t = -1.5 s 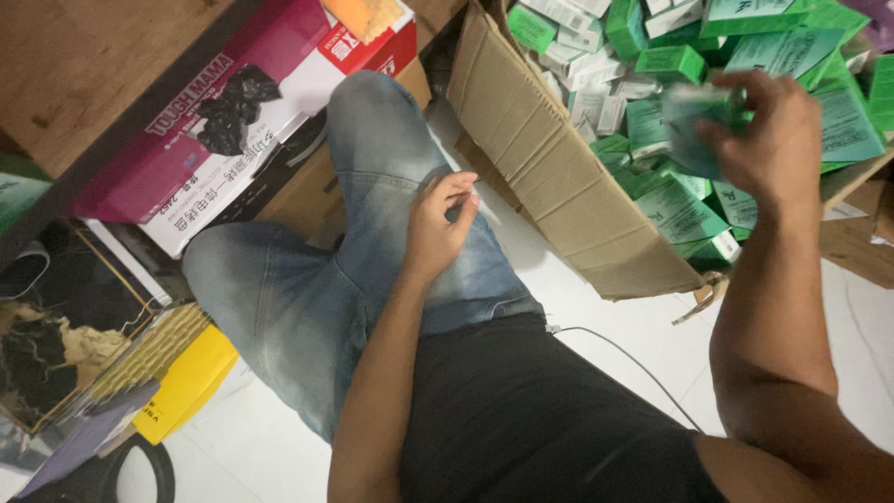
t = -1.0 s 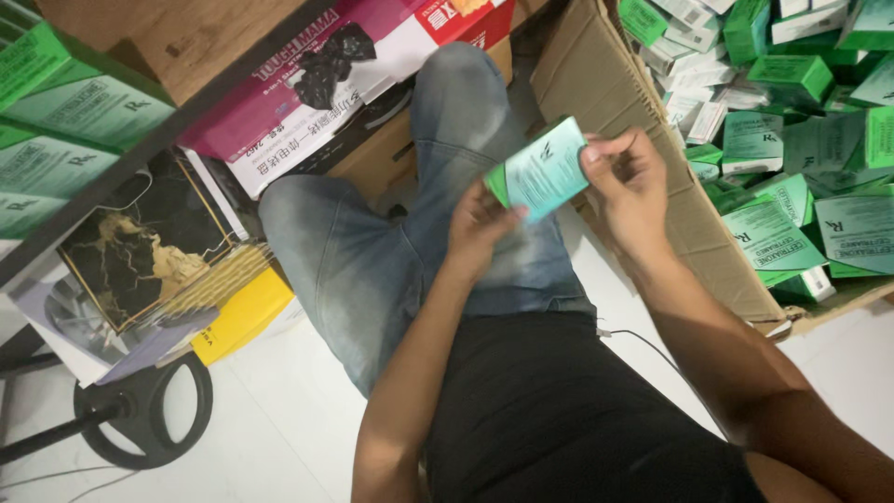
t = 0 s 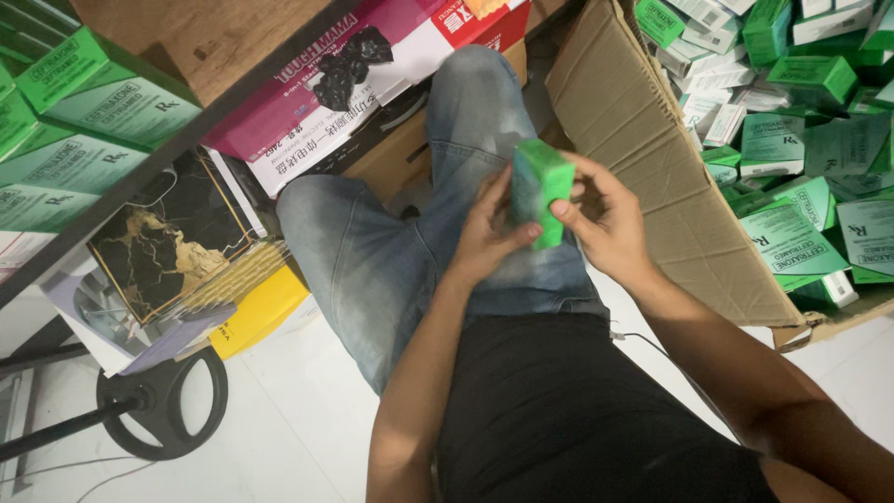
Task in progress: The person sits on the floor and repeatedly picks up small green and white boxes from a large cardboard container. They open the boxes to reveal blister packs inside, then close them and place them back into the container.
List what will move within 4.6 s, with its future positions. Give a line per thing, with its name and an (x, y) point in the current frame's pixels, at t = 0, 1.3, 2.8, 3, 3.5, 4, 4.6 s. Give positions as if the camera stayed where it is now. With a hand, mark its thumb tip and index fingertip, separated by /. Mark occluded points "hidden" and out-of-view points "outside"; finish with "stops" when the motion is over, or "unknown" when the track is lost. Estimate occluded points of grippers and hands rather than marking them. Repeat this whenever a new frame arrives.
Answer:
green and teal medicine box: (541, 193) (539, 210) (517, 206) (519, 207) (525, 220) (525, 214) (524, 212)
left hand: (539, 232)/(514, 163) (531, 245)/(537, 181) (523, 238)/(510, 176) (522, 239)/(510, 179) (524, 250)/(523, 189) (526, 245)/(518, 185) (527, 238)/(515, 181)
right hand: (552, 206)/(558, 160) (562, 219)/(558, 171) (557, 239)/(549, 190) (554, 242)/(550, 177) (553, 254)/(541, 183) (552, 243)/(558, 197) (549, 211)/(537, 206)

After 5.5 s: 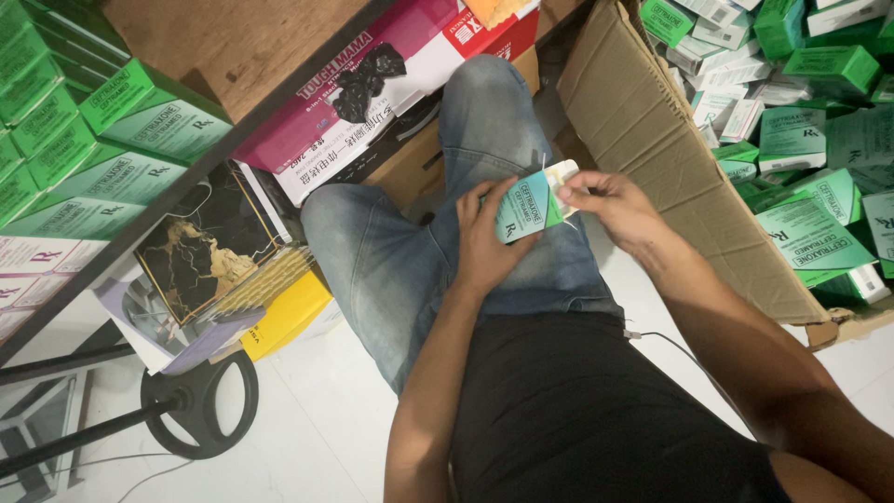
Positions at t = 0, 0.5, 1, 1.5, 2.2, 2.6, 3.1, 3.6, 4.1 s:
cream blister tray with vial: (563, 189) (578, 176) (571, 181) (572, 177) (570, 179) (573, 181) (567, 180) stops
folded white leaflet: hidden hidden hidden (565, 187) (576, 184) (598, 161) (569, 182) (566, 189) (575, 188)
right hand: (562, 196)/(561, 198) (608, 157)/(603, 163) (596, 165)/(592, 165) (562, 204)/(576, 183) (590, 177)/(597, 168) (614, 159)/(630, 144) (582, 180)/(591, 165) (572, 190)/(579, 170) (583, 185)/(586, 164)

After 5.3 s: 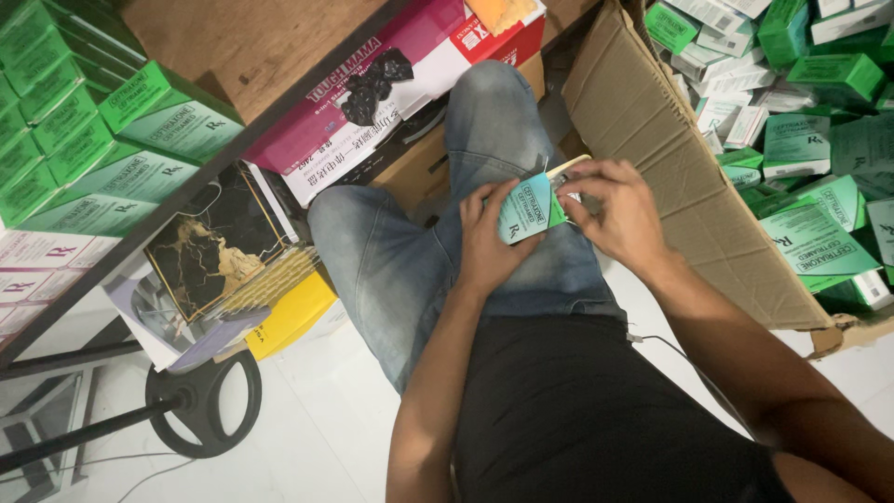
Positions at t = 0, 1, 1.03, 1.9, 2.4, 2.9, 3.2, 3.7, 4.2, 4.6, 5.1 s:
right hand: (565, 203)/(561, 189) (563, 233)/(555, 171) (563, 232)/(554, 171) (566, 232)/(547, 184) (567, 227)/(543, 184) (560, 216)/(547, 186) (560, 217)/(547, 186) (562, 211)/(547, 164) (556, 213)/(537, 176) (554, 191)/(546, 162) (550, 192)/(556, 179)

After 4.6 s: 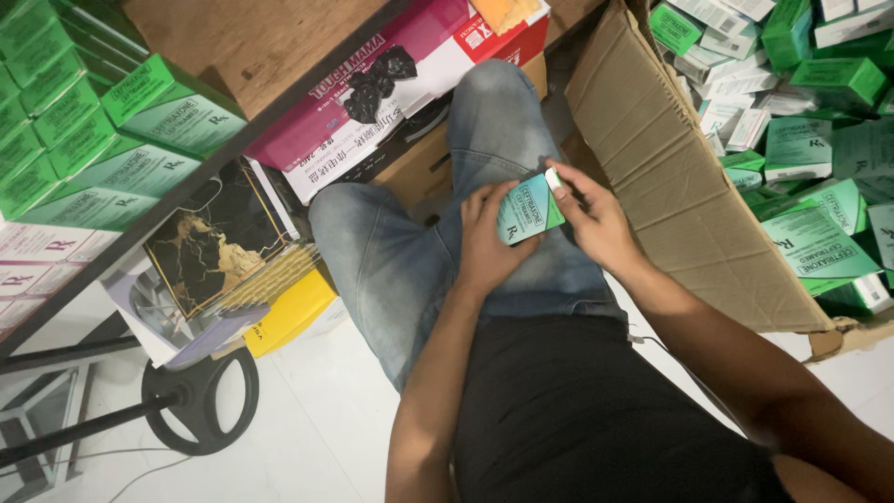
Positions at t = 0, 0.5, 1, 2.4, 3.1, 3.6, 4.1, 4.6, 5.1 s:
green and teal medicine box: (531, 208) (527, 209) (518, 203) (418, 173) (264, 104) (117, 38) (147, 59) hidden hidden
green medicine box: (819, 245) (819, 245) (819, 245) (819, 245) (819, 245) (819, 245) (819, 245) (819, 245) (840, 218)
left hand: (538, 239)/(513, 185) (535, 238)/(511, 184) (528, 230)/(496, 177) (438, 193)/(386, 164) (231, 73)/(178, 42) (190, 71)/(85, 37) (198, 67)/(121, 43) (568, 152)/(574, 141) (601, 201)/(610, 185)
right hand: (555, 191)/(548, 162) (551, 193)/(557, 180) (528, 223)/(537, 181) (465, 189)/(463, 133) (259, 16)/(279, 8) (204, 49)/(180, 8) (262, 95)/(234, 58) (567, 209)/(559, 194) (753, 235)/(764, 226)

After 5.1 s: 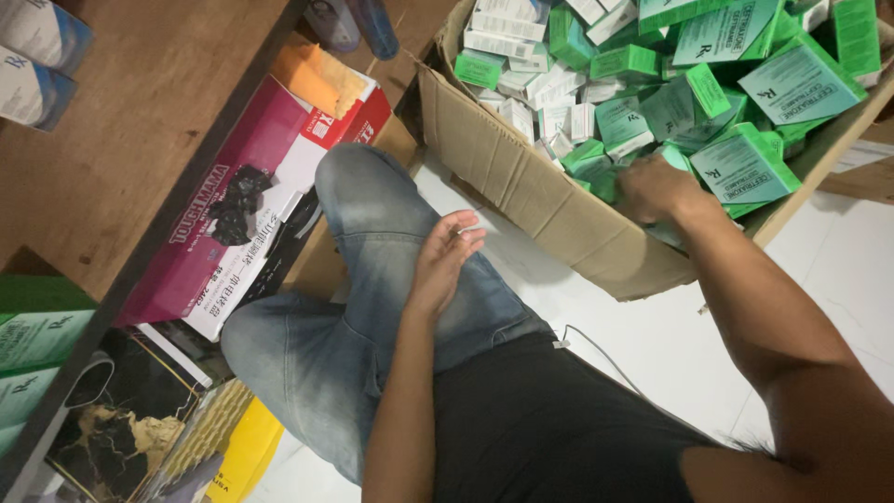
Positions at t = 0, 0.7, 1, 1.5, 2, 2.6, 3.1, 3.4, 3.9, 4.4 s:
green medicine box: (670, 175) (437, 246) (359, 293) (353, 279) (349, 303) (357, 305) (346, 302) (340, 305) stops
left hand: (469, 236)/(472, 216) (436, 254)/(418, 221) (369, 276)/(328, 260) (387, 300)/(338, 260) (351, 305)/(329, 282) (355, 305)/(331, 282) (345, 301)/(327, 280) (335, 302)/(322, 282) (335, 301)/(326, 281) (333, 301)/(333, 280)
right hand: (617, 209)/(625, 195) (464, 174)/(444, 188) (407, 279)/(387, 234) (414, 260)/(409, 252) (405, 278)/(392, 259) (414, 290)/(436, 284) (418, 272)/(399, 268) (416, 274)/(400, 282) (396, 296)/(375, 264) (397, 323)/(366, 260)

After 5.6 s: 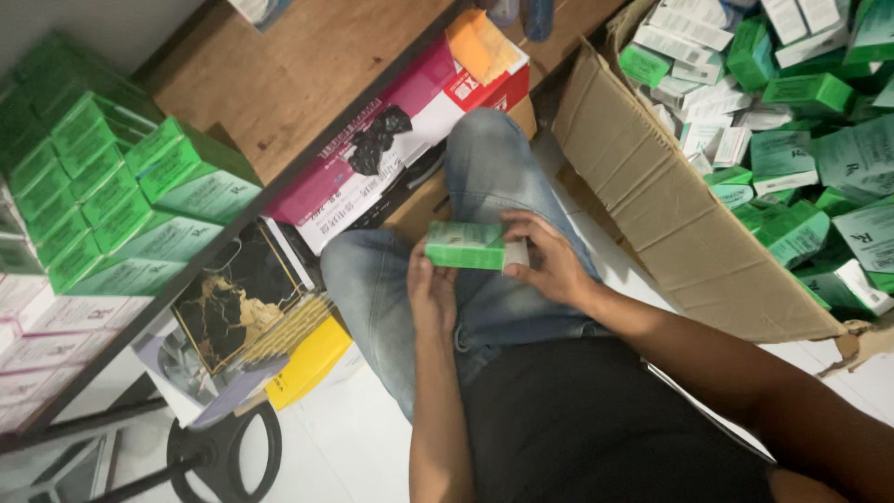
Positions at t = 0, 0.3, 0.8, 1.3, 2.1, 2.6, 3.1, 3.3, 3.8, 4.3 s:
green medicine box: (465, 245) (460, 252) (476, 261) (479, 256) (463, 253) (450, 246) (437, 247) (438, 247) (451, 247) (466, 246)
left hand: (422, 262)/(430, 237) (417, 262)/(434, 250) (442, 260)/(447, 256) (472, 269)/(452, 243) (452, 255)/(433, 235) (429, 251)/(419, 237) (413, 253)/(404, 238) (414, 254)/(405, 238) (426, 251)/(419, 239) (448, 254)/(428, 238)
right hand: (509, 268)/(509, 237) (509, 272)/(501, 257) (513, 275)/(506, 262) (519, 265)/(509, 250) (514, 258)/(505, 237) (514, 245)/(515, 230) (521, 234)/(516, 213) (523, 231)/(513, 215) (511, 265)/(509, 211) (509, 269)/(502, 227)

